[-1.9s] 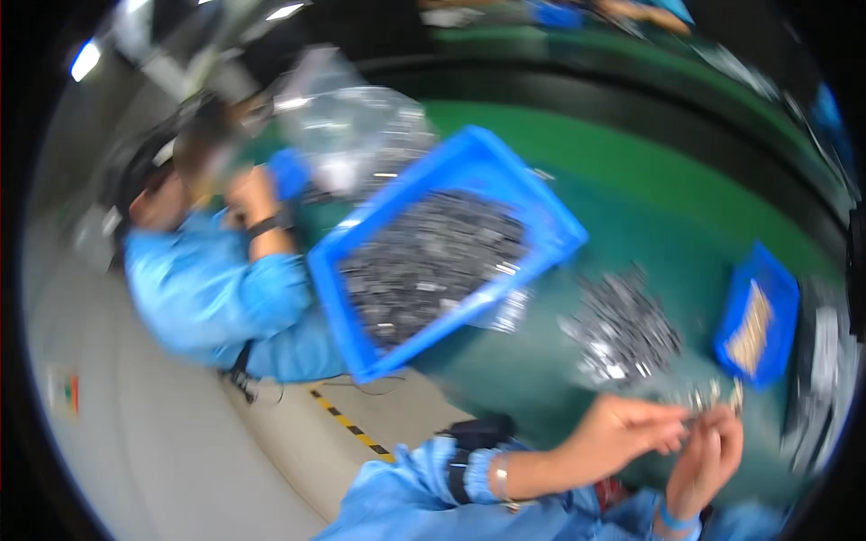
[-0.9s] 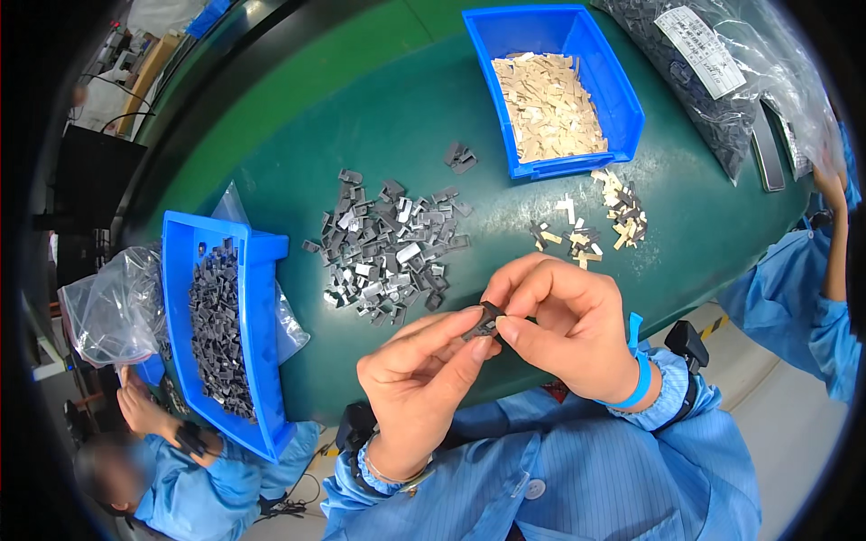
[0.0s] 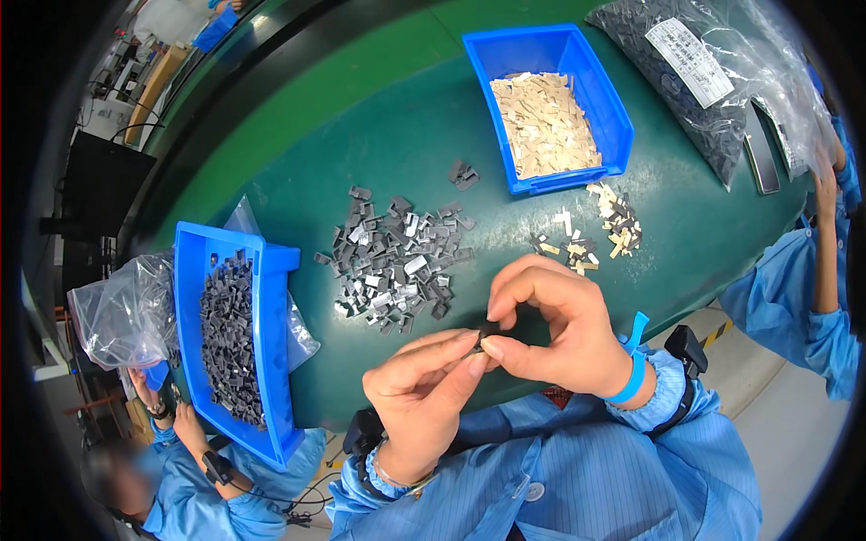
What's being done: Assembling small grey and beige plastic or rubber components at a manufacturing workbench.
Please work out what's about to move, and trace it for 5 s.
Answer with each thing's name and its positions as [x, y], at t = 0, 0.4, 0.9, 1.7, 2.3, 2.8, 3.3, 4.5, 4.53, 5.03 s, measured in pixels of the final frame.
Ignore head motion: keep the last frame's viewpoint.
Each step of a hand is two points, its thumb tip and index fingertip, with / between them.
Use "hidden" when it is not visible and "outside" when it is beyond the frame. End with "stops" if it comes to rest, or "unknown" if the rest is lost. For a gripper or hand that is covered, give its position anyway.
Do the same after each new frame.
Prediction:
grey plastic clip: [482, 339] [490, 360] [490, 358] [445, 403] hidden hidden hidden hidden hidden hidden
small black adhesive pad: [490, 329] [494, 348] hidden hidden hidden hidden hidden hidden hidden hidden
black adhesive pad with beige backing: hidden hidden hidden [510, 296] [511, 294] [502, 290] [502, 294] [502, 279] [503, 282] [509, 306]
left hand: [480, 362]/[473, 331] [488, 383]/[485, 337] [490, 369]/[485, 324] [412, 416]/[410, 391] [390, 366]/[375, 339] [497, 362]/[507, 337] [487, 341]/[491, 314] [496, 295]/[495, 284] [496, 295]/[494, 287] [513, 322]/[513, 300]
right hand: [492, 337]/[506, 325] [511, 351]/[513, 352] [498, 344]/[505, 353] [535, 366]/[536, 345] [539, 296]/[531, 284] [522, 303]/[521, 290] [523, 291]/[522, 285] [530, 279]/[515, 264] [532, 277]/[518, 262] [527, 304]/[528, 298]

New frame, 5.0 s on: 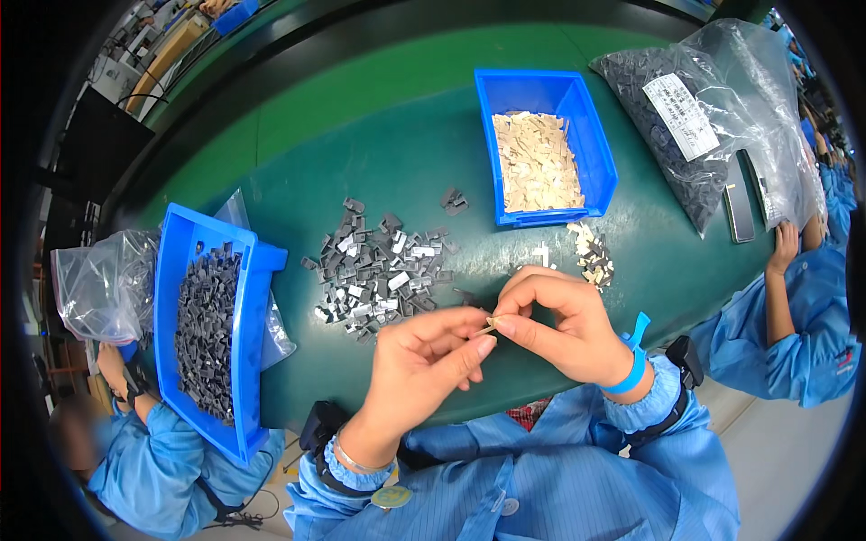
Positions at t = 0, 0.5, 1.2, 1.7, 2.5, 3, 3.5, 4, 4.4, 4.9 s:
black adhesive pad with beige backing: [486, 327] [483, 334] [478, 343] [471, 348] [473, 344] [400, 346] [452, 370] [481, 379] hidden hidden
left hand: [487, 342]/[490, 322] [469, 362]/[481, 356] [468, 356]/[483, 353] [469, 354]/[471, 339] [467, 353]/[470, 334] [400, 354]/[395, 341] [440, 385]/[453, 386] [462, 395]/[474, 389] [440, 296]/[447, 277] [445, 286]/[450, 271]
right hand: [502, 326]/[504, 322] [492, 364]/[482, 348] [508, 345]/[491, 330] [491, 353]/[484, 345] [487, 349]/[472, 339] [584, 168]/[587, 165] [492, 340]/[493, 331] [491, 382]/[495, 373] [544, 292]/[549, 288] [531, 299]/[533, 293]

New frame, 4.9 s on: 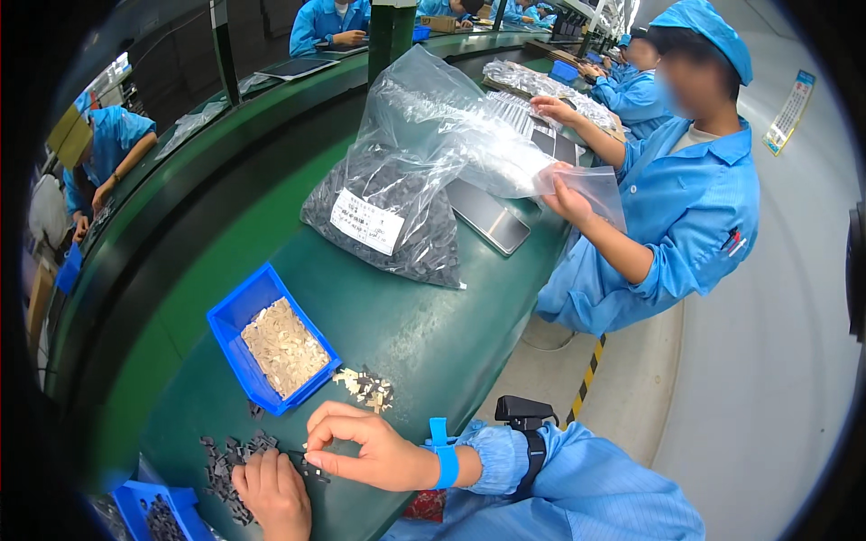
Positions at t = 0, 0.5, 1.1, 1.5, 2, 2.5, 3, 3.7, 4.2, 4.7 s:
left hand: [288, 469]/[282, 459] [266, 476]/[260, 468] [286, 521]/[276, 504] [272, 523]/[272, 490] [274, 528]/[277, 503] [312, 521]/[290, 500] [320, 513]/[295, 497] stops
right hand: [315, 460]/[316, 454] [307, 470]/[310, 462] [307, 523]/[274, 495] [292, 513]/[262, 486] [297, 534]/[270, 518] [309, 498]/[304, 488] [315, 499]/[310, 494] [312, 503]/[314, 498] stops

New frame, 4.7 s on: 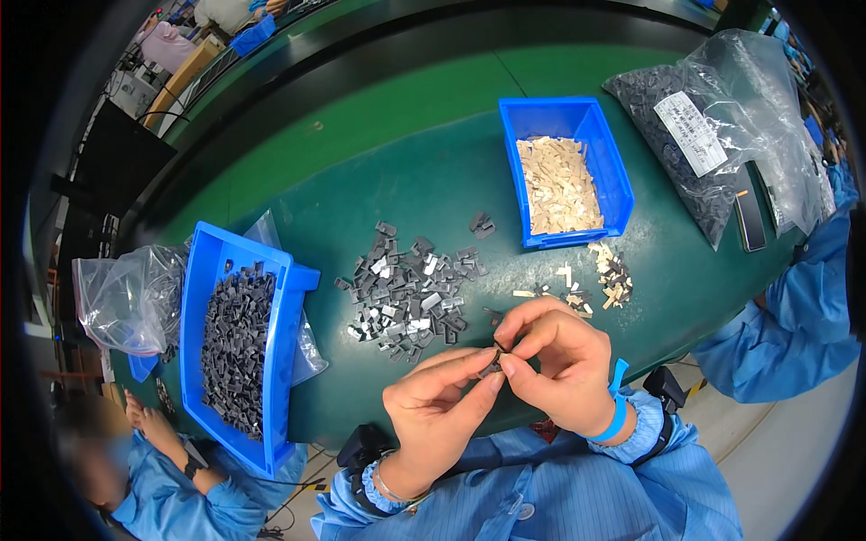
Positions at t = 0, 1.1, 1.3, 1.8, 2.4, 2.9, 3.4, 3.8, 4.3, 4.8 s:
grey plastic clip: [492, 367] [506, 384] [509, 375] [512, 439] hidden hidden hidden hidden hidden hidden
black adhesive pad with beige backing: hidden hidden hidden hidden hidden [527, 342] [499, 372] [517, 348] [517, 361] [495, 352]
left hand: [495, 382]/[491, 351] [499, 395]/[502, 359] [494, 392]/[502, 362] [491, 440]/[502, 427] [253, 357]/[225, 333] [509, 382]/[515, 356] [501, 382]/[515, 376] [511, 364]/[518, 352] [517, 376]/[516, 361] [482, 369]/[495, 353]
right hand: [501, 365]/[517, 359] [513, 384]/[521, 380] [518, 380]/[521, 378] [511, 440]/[535, 415] [523, 349]/[526, 341] [536, 347]/[530, 334] [515, 378]/[509, 363] [527, 350]/[528, 335] [533, 369]/[533, 361] [564, 271]/[564, 260]

